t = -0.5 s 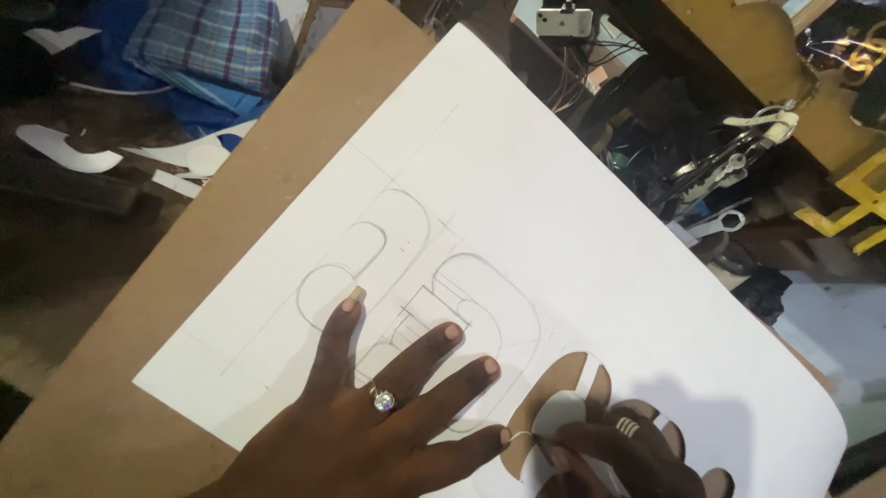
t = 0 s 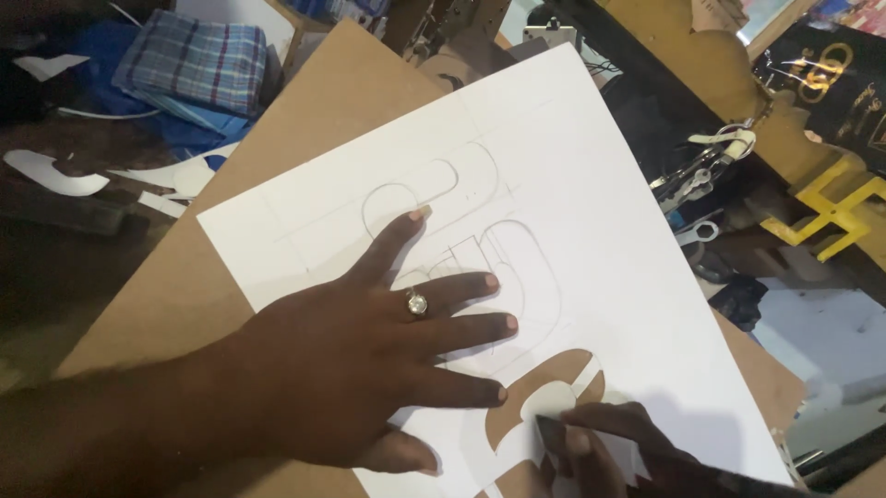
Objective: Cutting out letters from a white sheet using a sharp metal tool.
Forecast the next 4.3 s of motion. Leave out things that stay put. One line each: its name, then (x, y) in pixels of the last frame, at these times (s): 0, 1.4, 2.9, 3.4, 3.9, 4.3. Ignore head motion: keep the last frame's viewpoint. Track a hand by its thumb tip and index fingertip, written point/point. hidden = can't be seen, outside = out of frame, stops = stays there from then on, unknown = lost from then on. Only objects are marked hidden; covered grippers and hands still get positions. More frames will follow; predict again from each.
white sheet with cut-out letters: (491, 304) (499, 300) (502, 377) (512, 380) (502, 395) (502, 389)
long metal cutting blade: (644, 463) (661, 442) hidden outside outside outside
left hand: (429, 480)/(485, 409) (440, 481)/(495, 412) (436, 491)/(461, 453) (447, 496)/(470, 454) outside/(478, 436) outside/(502, 424)
right hand: (567, 426)/(576, 416) (569, 411)/(568, 395) unknown

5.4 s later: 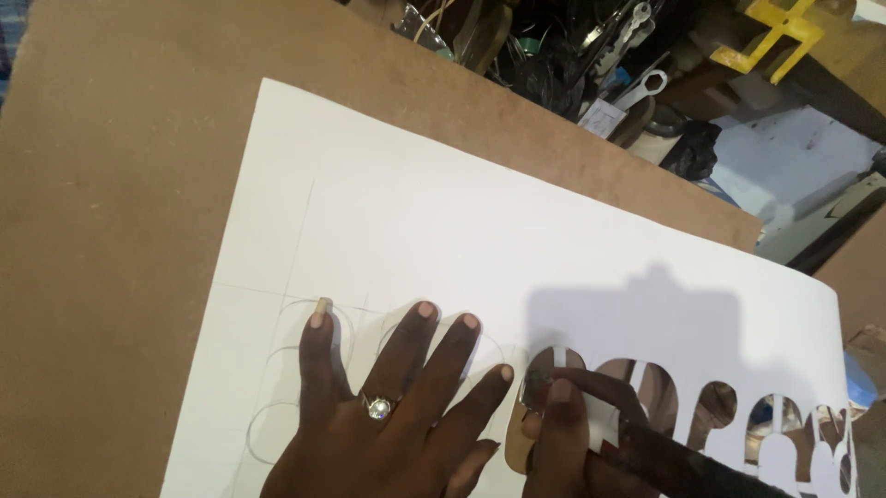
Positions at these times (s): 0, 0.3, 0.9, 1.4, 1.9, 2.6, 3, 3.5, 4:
long metal cutting blade: (644, 445) (640, 449) (636, 451) (628, 462) (622, 472) (634, 476) (650, 448) (645, 445) (633, 458)
right hand: (563, 378)/(568, 385) (563, 371)/(562, 389) (559, 383)/(561, 392) (555, 409)/(558, 403) (548, 417)/(557, 408) (540, 422)/(560, 413) (576, 384)/(571, 391) (564, 391)/(561, 386) (556, 398)/(560, 401)

